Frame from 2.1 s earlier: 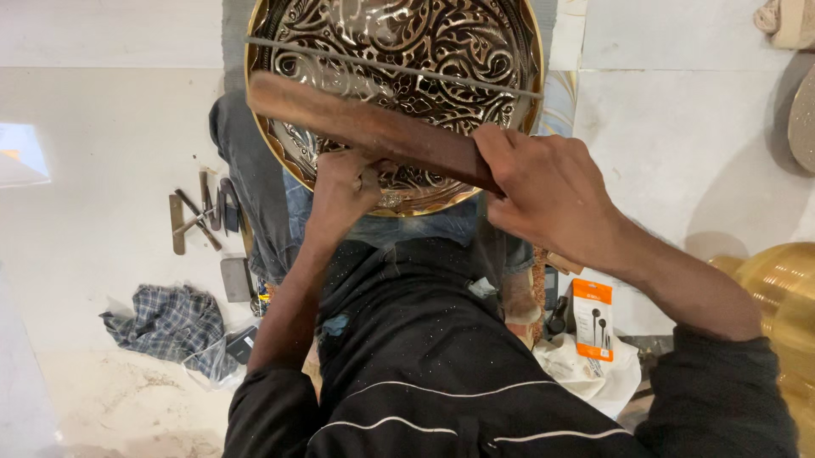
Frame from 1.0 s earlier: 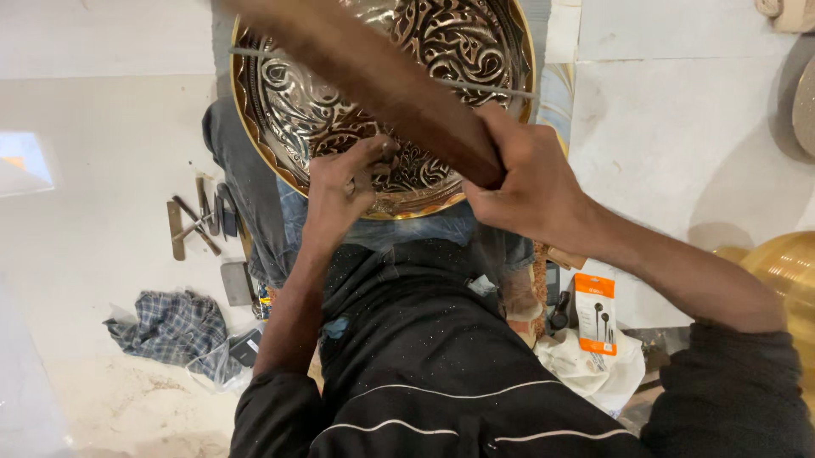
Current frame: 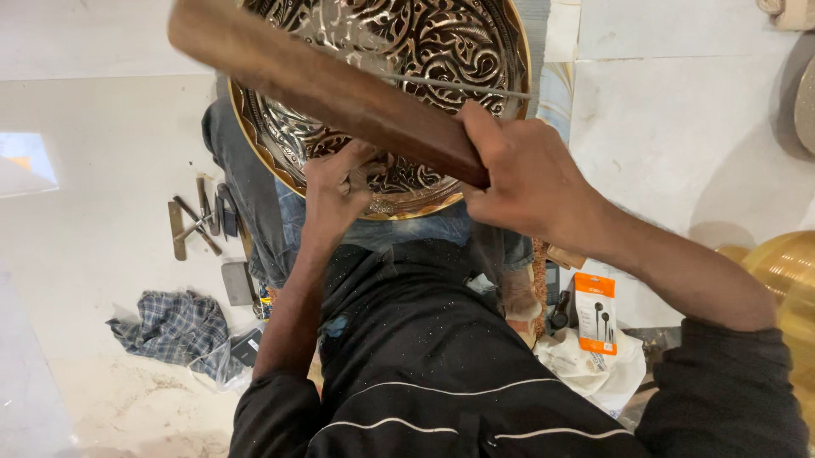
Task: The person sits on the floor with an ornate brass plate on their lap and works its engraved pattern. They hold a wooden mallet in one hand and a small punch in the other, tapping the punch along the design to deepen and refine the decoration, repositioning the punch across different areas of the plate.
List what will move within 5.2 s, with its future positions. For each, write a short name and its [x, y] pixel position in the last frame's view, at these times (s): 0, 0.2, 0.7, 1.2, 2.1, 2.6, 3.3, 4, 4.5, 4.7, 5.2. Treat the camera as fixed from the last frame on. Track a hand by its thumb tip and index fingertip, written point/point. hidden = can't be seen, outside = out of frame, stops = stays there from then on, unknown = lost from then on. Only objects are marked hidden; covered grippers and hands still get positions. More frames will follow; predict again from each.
wooden mallet stick: [357, 104] [353, 77] [370, 133] [355, 104] [374, 131] [376, 129] [387, 98] [345, 122] [377, 153] [350, 139] [316, 133]
small dark metal punch: [378, 156] [379, 149] [372, 171] [375, 160] [370, 169] [372, 170] [361, 154] [381, 176] [374, 193] stops
left hand: [357, 165]/[379, 144] [357, 166]/[375, 138] [358, 162]/[379, 143] [355, 164]/[376, 141] [355, 164]/[377, 146] [357, 167]/[377, 154] [383, 158]/[374, 134] [380, 172]/[379, 141] [380, 179]/[382, 163] [375, 184]/[379, 161] [385, 186]/[385, 167]
right hand: [479, 184]/[478, 144] [463, 171]/[472, 126] [475, 184]/[476, 143] [476, 185]/[477, 141] [467, 185]/[463, 137] [469, 192]/[473, 147] [457, 184]/[455, 143] [468, 170]/[435, 111] [493, 177]/[474, 127] [487, 182]/[472, 133] [470, 191]/[463, 132]

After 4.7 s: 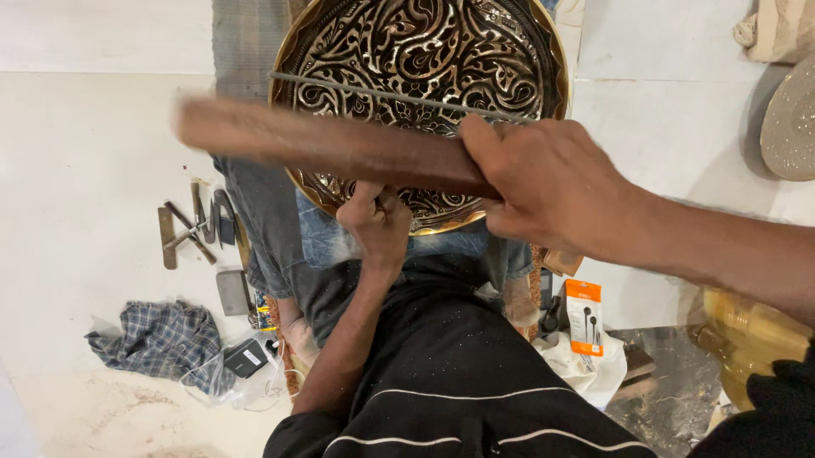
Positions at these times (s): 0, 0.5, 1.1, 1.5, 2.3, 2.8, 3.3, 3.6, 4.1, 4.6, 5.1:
wooden mallet stick: [369, 153] [337, 147] [329, 155] [369, 158] [385, 158] [333, 113] [345, 123] [388, 163] [387, 150] [425, 162] [581, 209]
small dark metal punch: [381, 200] [384, 201] [384, 205] [388, 200] [392, 198] [394, 191] [398, 193] [393, 199] [400, 193] [405, 194] [203, 166]
left hand: [383, 194]/[389, 172] [391, 195]/[392, 177] [391, 201]/[394, 186] [393, 194]/[399, 170] [388, 191]/[397, 156] [391, 197]/[398, 163] [394, 195]/[401, 165] [391, 197]/[402, 175] [395, 196]/[405, 171] [394, 194]/[405, 172] [235, 159]/[200, 141]
right hand: [504, 199]/[493, 153] [488, 208]/[486, 152] [487, 203]/[485, 159] [487, 198]/[483, 154] [487, 196]/[488, 145] [489, 201]/[490, 155] [488, 205]/[491, 156] [492, 202]/[493, 159] [500, 204]/[500, 159] [527, 217]/[530, 176] [494, 236]/[512, 224]

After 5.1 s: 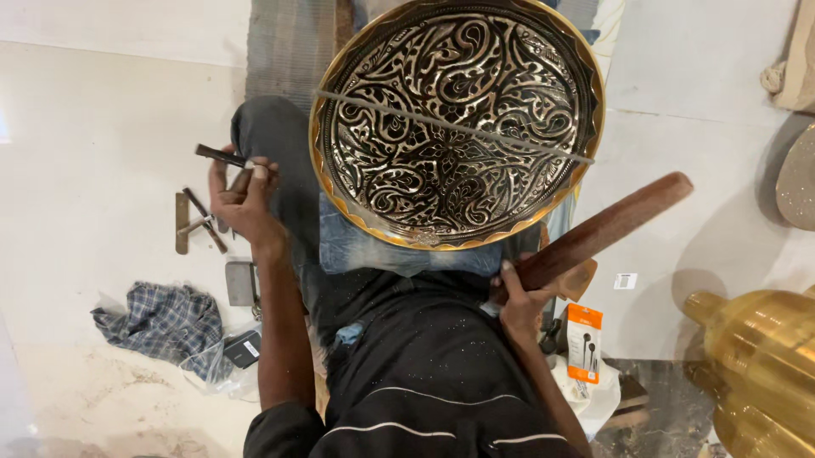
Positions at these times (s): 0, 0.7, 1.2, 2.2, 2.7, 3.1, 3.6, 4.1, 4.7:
wooden mallet stick: [592, 237] [524, 237] [552, 241] [585, 190] [595, 192] [557, 202] [555, 202] [547, 207] [555, 202]
small dark metal punch: [225, 156] [289, 182] [460, 189] [461, 184] [458, 182] [448, 177] [448, 180] [443, 185] [458, 186]
left hand: [257, 153]/[225, 132] [329, 186]/[314, 159] [441, 201]/[480, 178] [431, 200]/[470, 170] [428, 201]/[465, 169] [427, 209]/[461, 167] [431, 203]/[466, 168] [427, 206]/[460, 170] [436, 213]/[463, 170]
right hand: [502, 254]/[521, 244] [495, 232]/[493, 221] [496, 254]/[504, 254] [576, 239]/[591, 218] [575, 223]/[596, 223] [576, 236]/[582, 221] [571, 230]/[580, 217] [565, 224]/[578, 219] [562, 230]/[574, 221]

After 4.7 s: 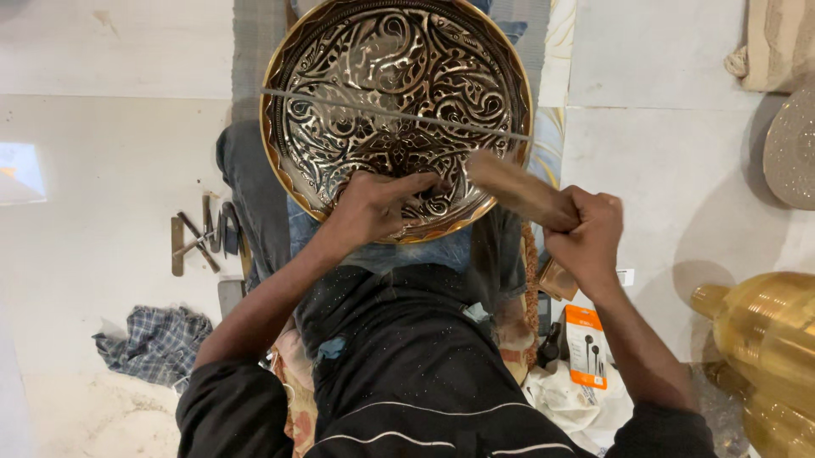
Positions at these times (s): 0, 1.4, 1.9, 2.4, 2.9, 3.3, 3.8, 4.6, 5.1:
wooden mallet stick: [535, 200] [521, 208] [498, 238] [500, 252] [500, 243] [507, 226] [502, 226] [534, 190] [526, 200]
small dark metal punch: [433, 188] [425, 182] [338, 210] [250, 170] [229, 194] [347, 171] [422, 182] [421, 184] [429, 185]
left hand: [415, 217]/[435, 172] [402, 206]/[425, 165] [351, 217]/[341, 195] [269, 161]/[237, 138] [249, 190]/[213, 175] [354, 179]/[357, 169] [392, 199]/[423, 169] [397, 205]/[430, 170] [405, 213]/[430, 173]
right hand: [545, 226]/[556, 216] [543, 235]/[553, 227] [471, 224]/[466, 219] [488, 210]/[497, 183] [482, 212]/[474, 196] [478, 215]/[478, 210] [474, 250]/[489, 240] [525, 222]/[541, 220] [526, 229]/[544, 221]

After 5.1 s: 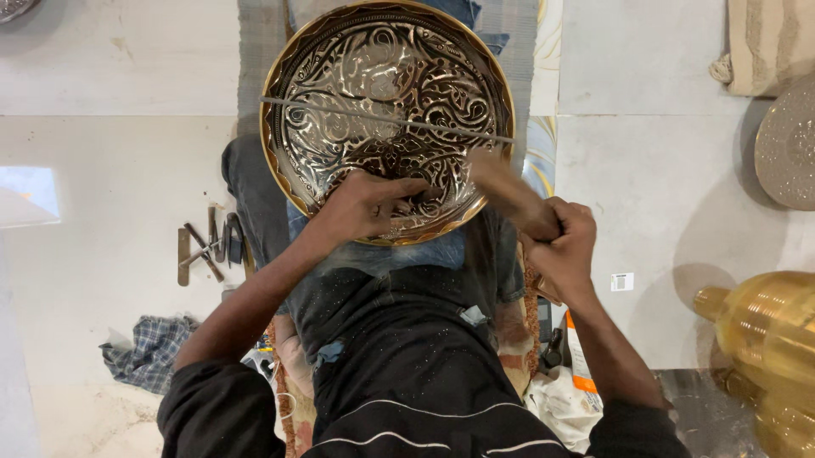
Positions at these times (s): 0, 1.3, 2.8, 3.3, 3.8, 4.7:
wooden mallet stick: [522, 206] [511, 209] [501, 222] [506, 218] [512, 212] [617, 204]
small dark metal punch: [425, 192] [423, 193] [419, 195] [425, 193] [435, 191] [445, 190]
left hand: [403, 220]/[426, 181] [407, 220]/[428, 184] [411, 221]/[435, 185] [419, 225]/[437, 186] [405, 212]/[444, 180] [410, 205]/[454, 174]
right hand: [523, 234]/[540, 226] [526, 231]/[529, 224] [519, 253]/[526, 236] [530, 245]/[536, 232] [531, 244]/[539, 234] [538, 215]/[554, 216]

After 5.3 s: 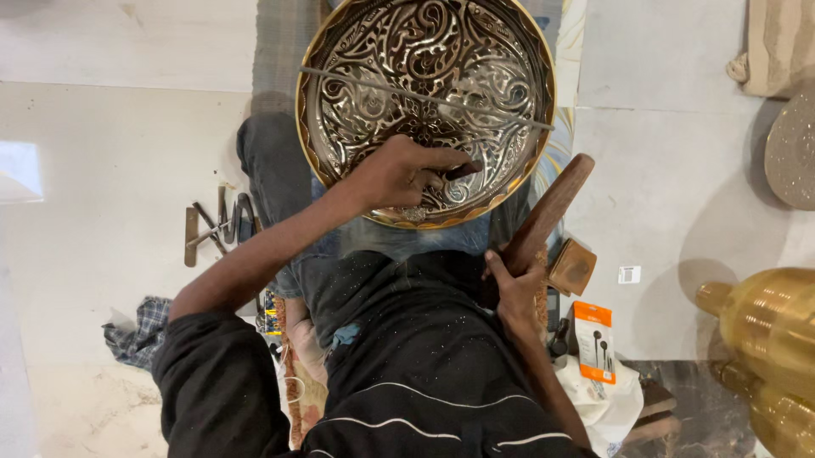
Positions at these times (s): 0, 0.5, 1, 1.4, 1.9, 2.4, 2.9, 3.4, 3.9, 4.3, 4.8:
wooden mallet stick: [540, 226] [527, 221] [574, 198] [568, 206] [598, 208] [595, 209] [565, 208] [558, 202] [610, 211] [568, 208] [609, 207]
small dark metal punch: [461, 170] [467, 178] [477, 173] stops
left hand: [430, 180]/[474, 159] [436, 179]/[487, 165] [448, 178]/[499, 163] [454, 177]/[503, 161] [453, 182]/[506, 164] [457, 182]/[508, 164] [455, 179]/[505, 163] [455, 180]/[503, 161] [456, 177]/[503, 158] [453, 187]/[503, 159] [450, 181]/[497, 155]
right hand: [482, 238]/[492, 237] [491, 237]/[510, 232] [534, 220]/[551, 229] [527, 233]/[541, 229] [538, 232]/[547, 235] [544, 231]/[553, 232] [546, 235]/[551, 227] [554, 229]/[563, 226] [550, 220]/[559, 222] [547, 224]/[560, 226] [545, 221]/[553, 228]

